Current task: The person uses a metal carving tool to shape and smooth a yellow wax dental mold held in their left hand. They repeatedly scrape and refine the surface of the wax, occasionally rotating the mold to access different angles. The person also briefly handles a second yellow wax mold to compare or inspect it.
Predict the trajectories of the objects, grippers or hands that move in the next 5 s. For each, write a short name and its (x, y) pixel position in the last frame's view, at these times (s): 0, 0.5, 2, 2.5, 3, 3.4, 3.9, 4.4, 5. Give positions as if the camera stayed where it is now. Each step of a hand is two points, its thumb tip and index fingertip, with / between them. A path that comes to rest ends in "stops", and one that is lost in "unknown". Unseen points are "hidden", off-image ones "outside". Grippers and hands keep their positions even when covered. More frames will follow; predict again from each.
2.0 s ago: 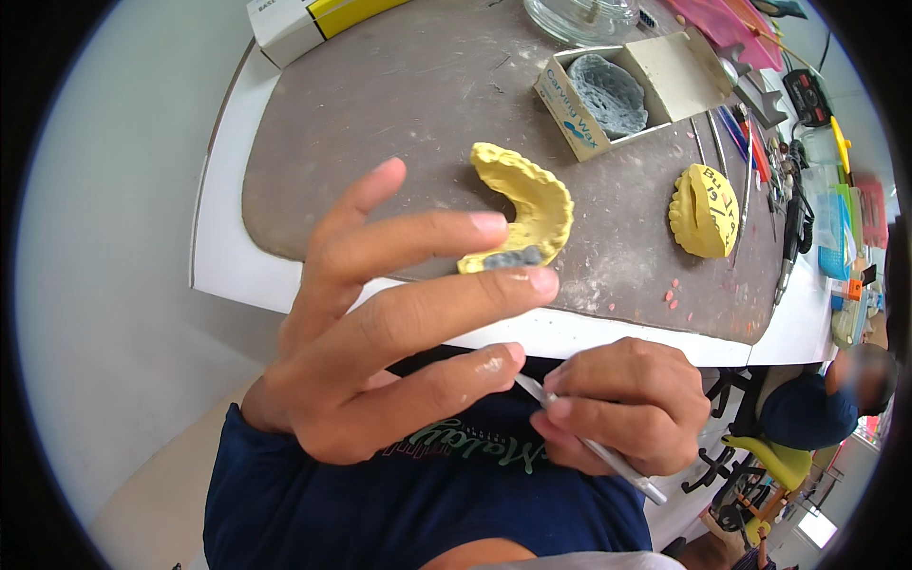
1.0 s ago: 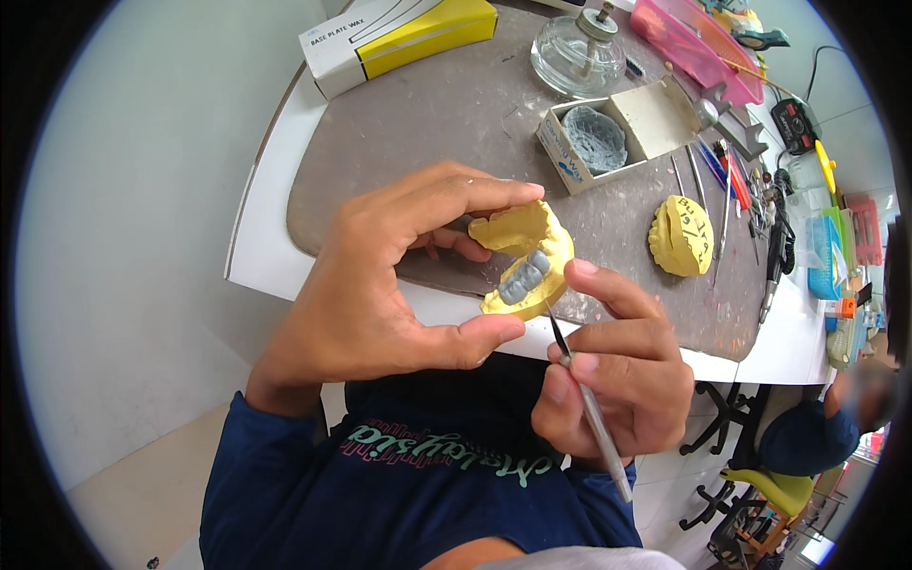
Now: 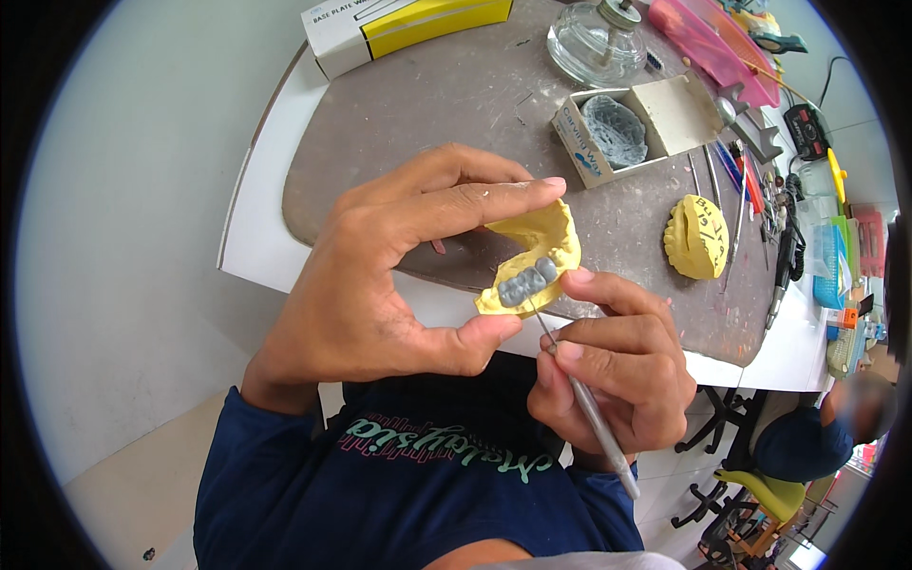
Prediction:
yellow dental cast with grey wax teeth: (539, 256) (537, 258) (511, 220) (540, 253) (535, 258) (533, 257) (532, 262) (534, 260) (540, 291)
metal carving knife: (586, 400) (583, 400) (649, 392) (622, 407) (617, 403) (613, 399) (628, 404) (621, 397) (690, 371)
left hand: (504, 336)/(547, 194) (500, 334)/(542, 196) (585, 345)/(520, 153) (561, 375)/(565, 200) (558, 386)/(563, 204) (563, 411)/(553, 203) (551, 397)/(548, 203) (552, 401)/(555, 208) (567, 357)/(583, 215)
right hand: (517, 350)/(566, 348) (515, 356)/(562, 349) (602, 350)/(663, 333) (556, 349)/(624, 356) (549, 347)/(614, 353) (546, 349)/(608, 349) (556, 355)/(616, 352) (552, 347)/(607, 348) (637, 326)/(669, 302)

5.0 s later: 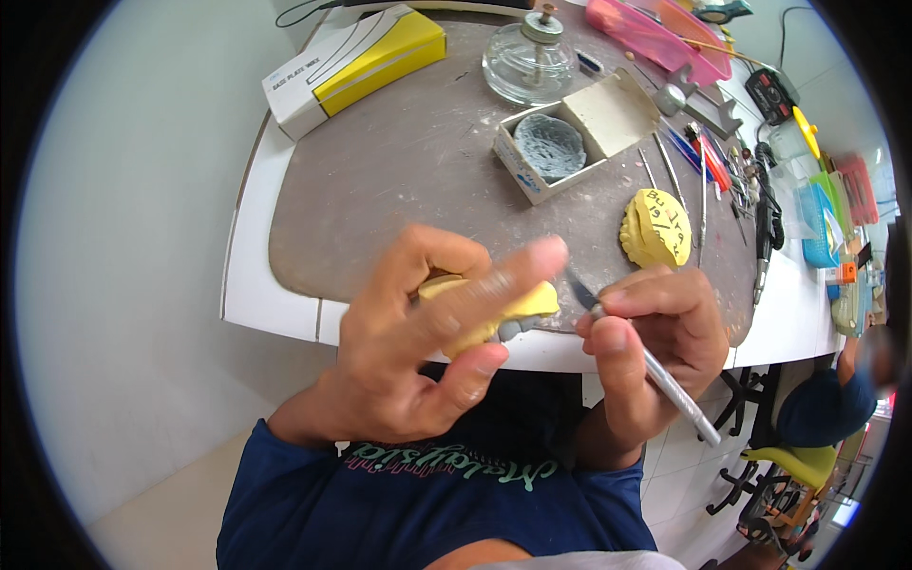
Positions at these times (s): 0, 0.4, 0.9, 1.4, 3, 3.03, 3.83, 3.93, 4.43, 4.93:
yellow dental cast with grey wax teeth: (492, 308) (488, 271) (490, 276) (487, 278) (488, 282) (487, 281) (487, 285) (497, 292) stops
metal carving knife: (648, 362) (644, 400) (584, 404) (577, 400) (589, 391) (589, 390) (639, 369) (645, 374) (600, 391) (598, 389)
left hand: (514, 364)/(513, 235) (524, 331)/(500, 206) (524, 368)/(500, 221) (520, 364)/(500, 226) (510, 385)/(496, 234) (510, 385)/(496, 234) (524, 394)/(523, 246) (534, 381)/(527, 243) (535, 358)/(510, 238) (530, 383)/(507, 241)
right hand: (587, 327)/(618, 299) (596, 367)/(648, 356) (520, 349)/(566, 349) (529, 350)/(564, 342) (542, 357)/(575, 340) (542, 357)/(575, 340) (603, 346)/(636, 316) (618, 365)/(649, 330) (539, 348)/(586, 351) (556, 359)/(586, 344)

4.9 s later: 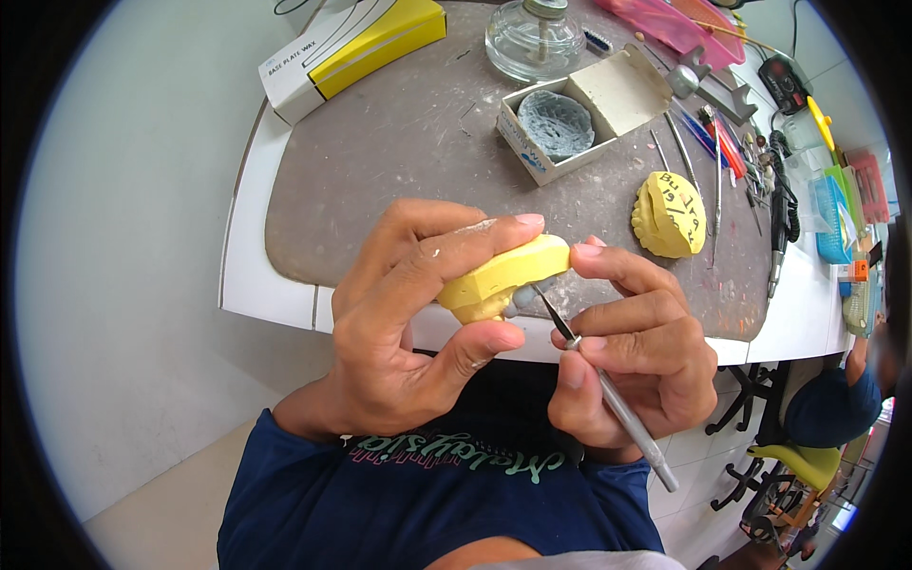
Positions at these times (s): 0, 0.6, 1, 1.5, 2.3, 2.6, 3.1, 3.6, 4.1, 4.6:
metal carving knife: (604, 385) (605, 385) (652, 370) (673, 396) (613, 391) stops
left hand: (530, 377)/(507, 223) (531, 384)/(508, 224) (527, 382)/(505, 214) (532, 355)/(508, 218) (523, 404)/(497, 229) (526, 400)/(500, 227) (537, 373)/(505, 228) (540, 379)/(507, 226) (529, 408)/(502, 230) (529, 410)/(504, 238)
right hand: (559, 351)/(592, 335) (556, 355)/(590, 338) (616, 364)/(641, 323) (629, 381)/(669, 341) (562, 357)/(598, 336) (559, 361)/(595, 340) (565, 358)/(595, 338) (542, 342)/(595, 344) (548, 353)/(595, 341) (563, 363)/(597, 337)

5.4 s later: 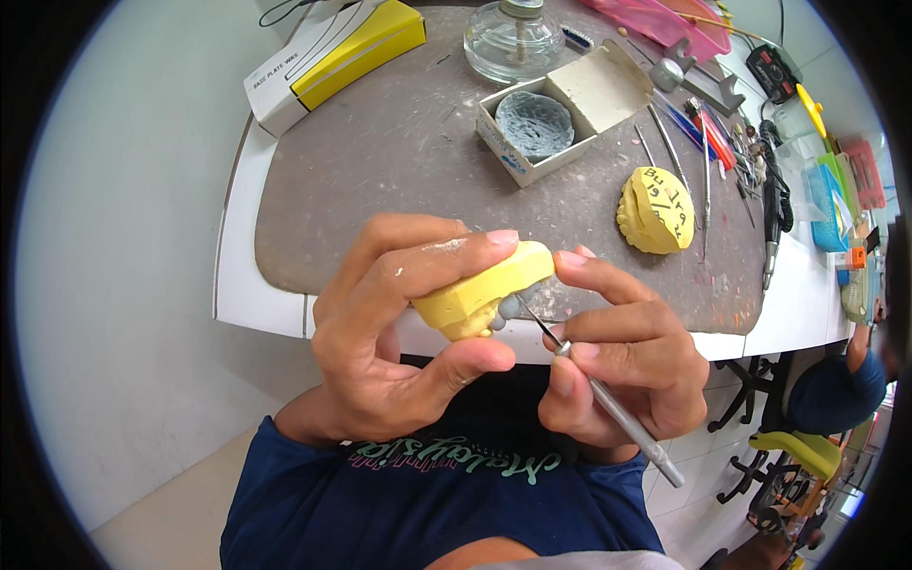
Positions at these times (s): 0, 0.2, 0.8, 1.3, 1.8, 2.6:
yellow dental cast with grey wax teeth: (482, 288) (484, 287) (480, 297) (436, 237) (441, 205) (454, 212)
metal carving knife: (597, 390) (606, 386) (627, 376) (771, 229) (704, 128) (770, 276)
toothbrush with dark bristles: (577, 38) (577, 38) (577, 38) (577, 38) outside (572, 31)
left hand: (525, 368)/(491, 239) (523, 368)/(490, 239) (514, 375)/(547, 272) (408, 225)/(454, 154) (497, 245)/(450, 122) (509, 264)/(456, 134)
right hand: (528, 349)/(581, 345) (535, 347)/(588, 344) (570, 334)/(626, 313) (740, 150)/(737, 138) (675, 75)/(668, 50) (738, 193)/(742, 169)

